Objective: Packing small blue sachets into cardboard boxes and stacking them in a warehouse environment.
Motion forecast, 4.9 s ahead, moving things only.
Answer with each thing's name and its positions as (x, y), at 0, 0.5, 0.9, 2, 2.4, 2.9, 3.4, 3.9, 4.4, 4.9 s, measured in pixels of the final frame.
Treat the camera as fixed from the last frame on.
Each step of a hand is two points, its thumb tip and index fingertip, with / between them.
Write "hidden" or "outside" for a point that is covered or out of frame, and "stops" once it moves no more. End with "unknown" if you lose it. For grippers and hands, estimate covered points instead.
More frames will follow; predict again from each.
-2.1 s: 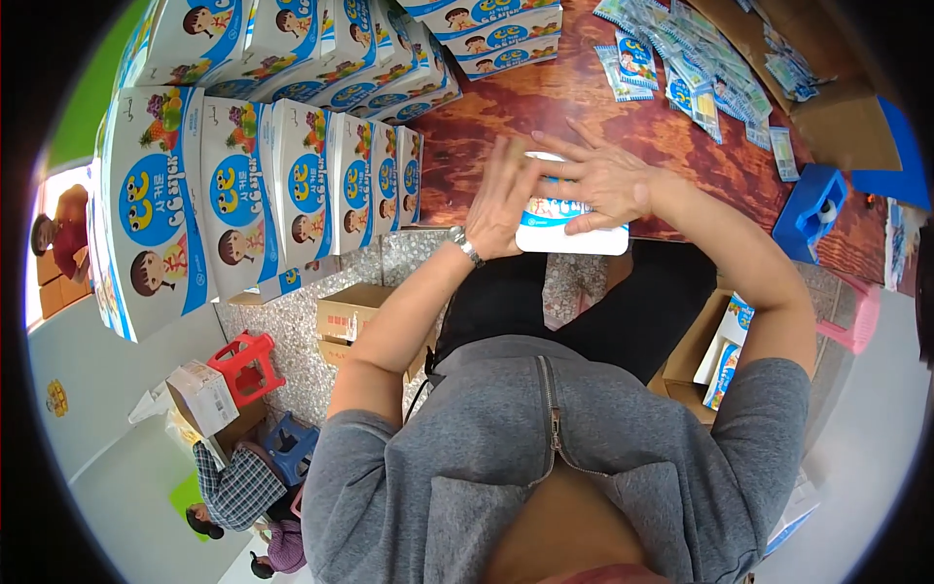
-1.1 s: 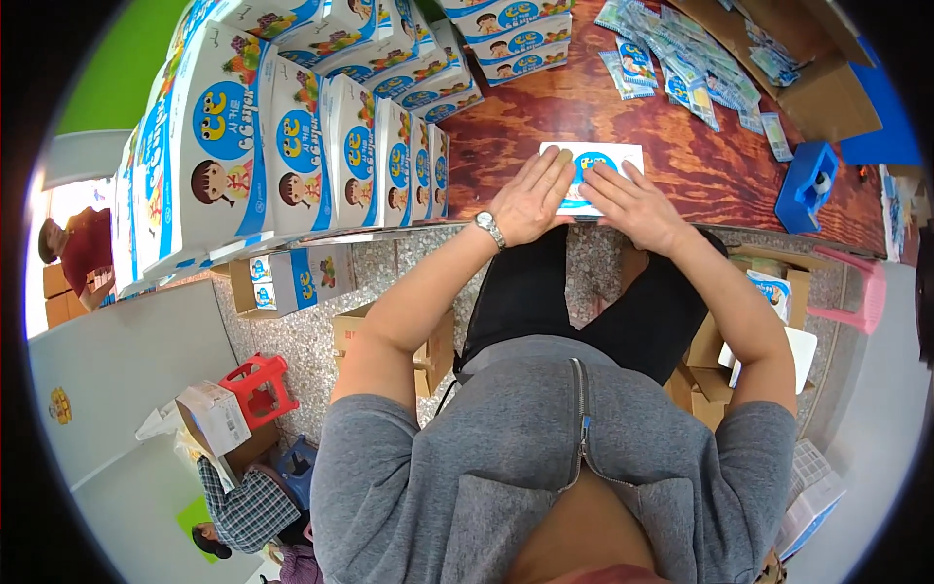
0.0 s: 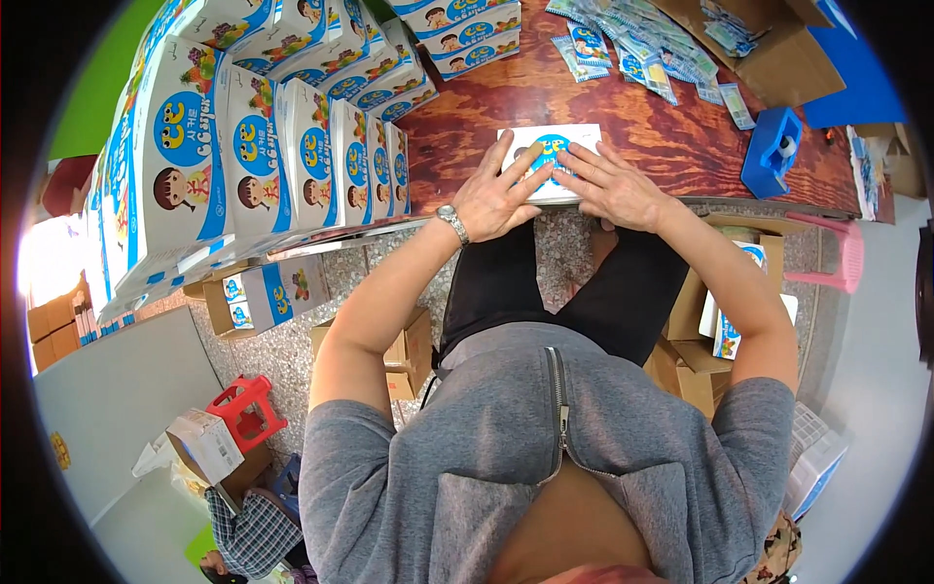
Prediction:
closed white and blue printed box: (552, 164) (542, 156) (555, 156) (558, 150) (557, 155) (559, 155) (543, 147) (481, 126) (444, 115) (450, 119)
left hand: (533, 210)/(552, 167) (533, 202)/(542, 169) (540, 196)/(553, 169) (552, 194)/(560, 165) (551, 195)/(559, 172) (569, 204)/(568, 182) (550, 185)/(559, 168) (495, 165)/(500, 145) (499, 169)/(501, 140) (540, 194)/(550, 172)
right hand: (582, 207)/(555, 174) (583, 193)/(568, 164) (795, 185)/(793, 186) (612, 162)/(608, 160) (566, 192)/(576, 174) (574, 197)/(583, 167) (584, 183)/(551, 121) (527, 154)/(486, 109) (505, 120)/(483, 77) unknown

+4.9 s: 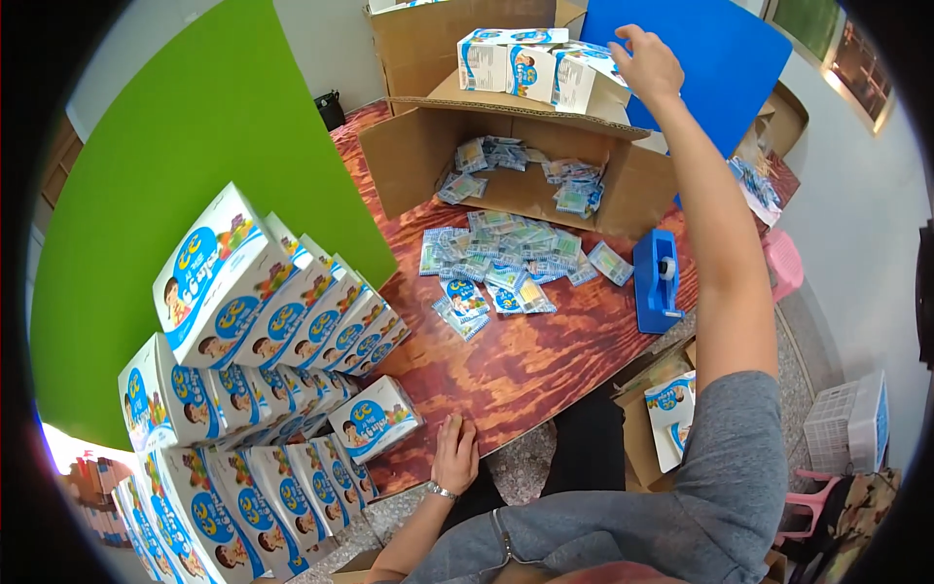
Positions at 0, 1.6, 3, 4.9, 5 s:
empty white and blue box with open lid: (489, 61) (487, 60) (708, 260) hidden (712, 119)
pair of empty white and blue boxes: (569, 76) (575, 71) (736, 200) (704, 241) (704, 241)
left hand: (472, 443)/(472, 426) (475, 452)/(476, 433) (459, 444)/(463, 426) (480, 441)/(481, 419) (514, 434)/(514, 415)
right hand: (611, 50)/(620, 31) (552, 55)/(513, 46) (757, 243)/(756, 206) unknown

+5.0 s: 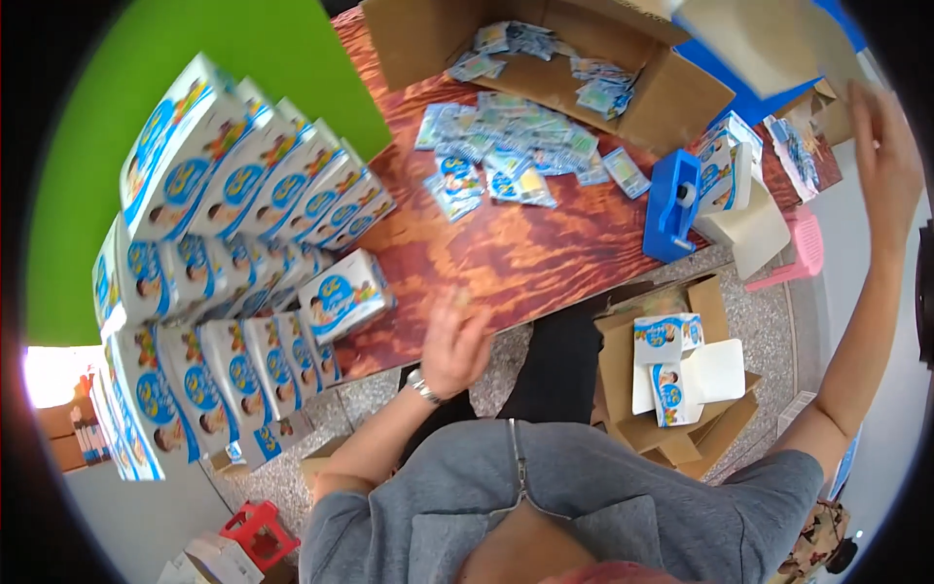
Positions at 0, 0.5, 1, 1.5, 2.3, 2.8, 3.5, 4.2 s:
empty white and blue box with open lid: (766, 41) (460, 299) (422, 278) (422, 283) (412, 274) stops
stack of small blue sachets: hidden hidden hidden hidden (599, 185) (563, 195) (629, 177) (506, 308)
left hand: (484, 336)/(486, 314) (478, 347)/(487, 328) (440, 333)/(444, 327) (434, 338)/(439, 322) (453, 350)/(463, 335) (462, 364)/(476, 347) (514, 349)/(518, 316) (502, 319)/(489, 279)
right hand: (852, 111)/(850, 88) (513, 303)/(498, 284) (559, 180)/(554, 156) (513, 239)/(505, 203) (601, 180)/(608, 165) (555, 194)/(580, 181) (615, 176)/(632, 150) (528, 305)/(508, 285)

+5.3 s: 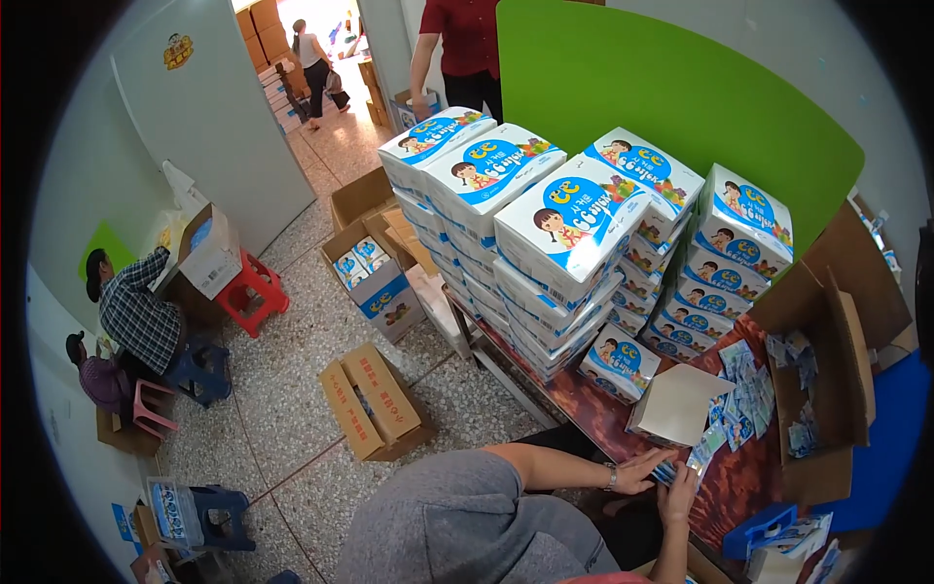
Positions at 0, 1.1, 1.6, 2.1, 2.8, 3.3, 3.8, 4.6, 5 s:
stack of small blue sachets: (664, 472) (659, 469) (663, 472) (660, 473) (662, 475) (649, 479) (643, 472) (632, 462) (635, 449)
small blue sachet with yellow contents: (700, 457) hidden hidden (708, 453) (709, 483) (702, 486) (722, 472) hidden hidden
left hand: (648, 485)/(675, 450) (654, 478)/(664, 462) (651, 475)/(655, 463) (652, 477)/(656, 464) (650, 478)/(658, 466) (639, 483)/(649, 470) (629, 471)/(647, 460) (624, 461)/(636, 451) (625, 451)/(634, 436)
right hand: (664, 486)/(679, 463) (660, 481)/(669, 467) (693, 449)/(707, 439) (706, 466)/(727, 447) (713, 478)/(731, 471) (711, 483)/(729, 471) (710, 474)/(722, 473) (699, 435)/(701, 434) (705, 428)/(719, 422)

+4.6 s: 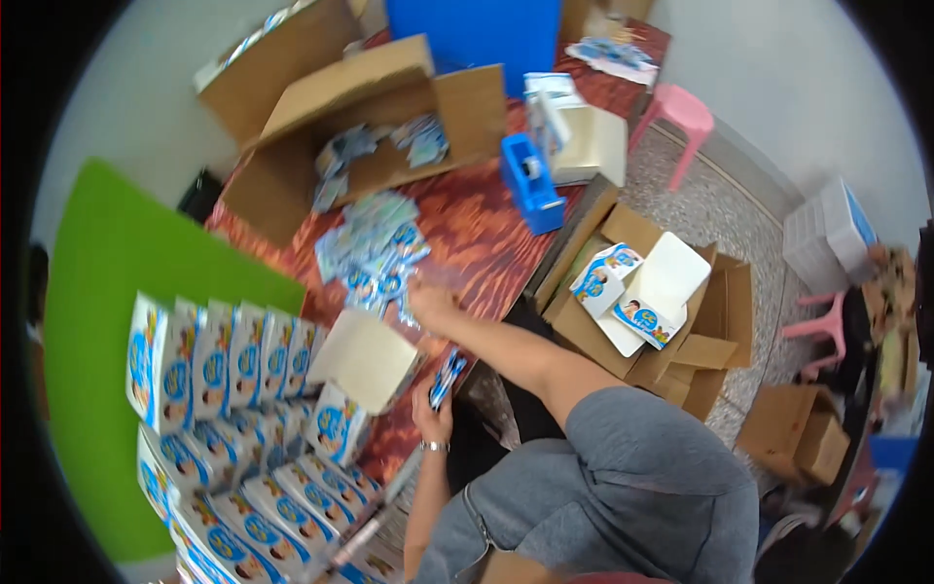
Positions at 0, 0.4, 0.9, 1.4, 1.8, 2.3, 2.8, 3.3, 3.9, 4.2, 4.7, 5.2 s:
black and orange utility knife: hidden (565, 83) (565, 83) (526, 41) (486, 5) outside (203, 117) hidden hidden hidden hidden hidden
stack of small blue sachets: (447, 378) (433, 376) (478, 299) (489, 304) (512, 278) (507, 280) (487, 337) (493, 342) (474, 351) (468, 353) stops
bunch of small blue sachets: hidden hidden (429, 309) (429, 309) (429, 309) (429, 309) (429, 309) (429, 309) (429, 309) (432, 293) (372, 225) (406, 286)
left hand: (447, 388)/(434, 377) (435, 390)/(418, 381) (476, 314)/(463, 304) (495, 313)/(481, 298) (510, 293)/(498, 278) (508, 294)/(495, 281) (488, 351)/(472, 335) (495, 355)/(479, 340) (473, 366)/(460, 352) (466, 370)/(453, 356) stops
right hand: (416, 291)/(417, 284) (399, 304)/(392, 286) (601, 80)/(604, 70) (559, 100)/(559, 82) (612, 95)/(616, 93) outside (208, 95)/(216, 100) (186, 168)/(193, 167) (431, 288)/(425, 252) (439, 302)/(438, 275) (371, 228)/(375, 223) (420, 286)/(407, 272)

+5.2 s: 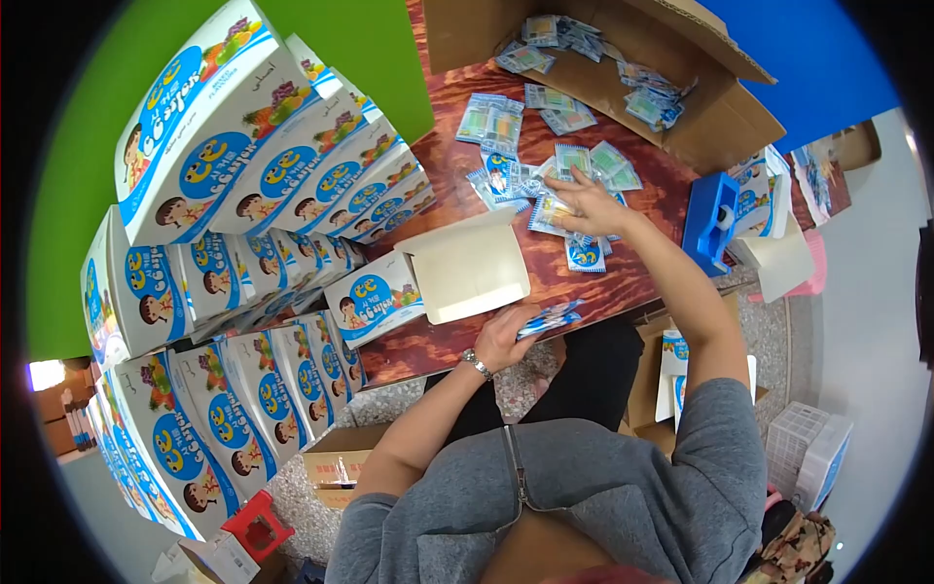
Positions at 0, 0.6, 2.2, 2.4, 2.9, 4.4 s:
stack of small blue sachets: (549, 318) (554, 318) (556, 327) (556, 325) (573, 323) (566, 319)
bunch of small blue sachets: (555, 213) (581, 150) (555, 297) (555, 303) hidden hidden
bunch of small blue sachets: hidden hidden (546, 191) (546, 191) (546, 191) (551, 153)
left hand: (537, 332)/(538, 311) (542, 331)/(541, 311) (539, 337)/(543, 317) (538, 336)/(544, 315) (551, 334)/(564, 298) (546, 343)/(555, 309)
right hand: (557, 219)/(550, 193) (579, 157)/(590, 113) (564, 299)/(553, 259) (566, 301)/(554, 267) (574, 287)/(567, 272) (560, 175)/(558, 152)

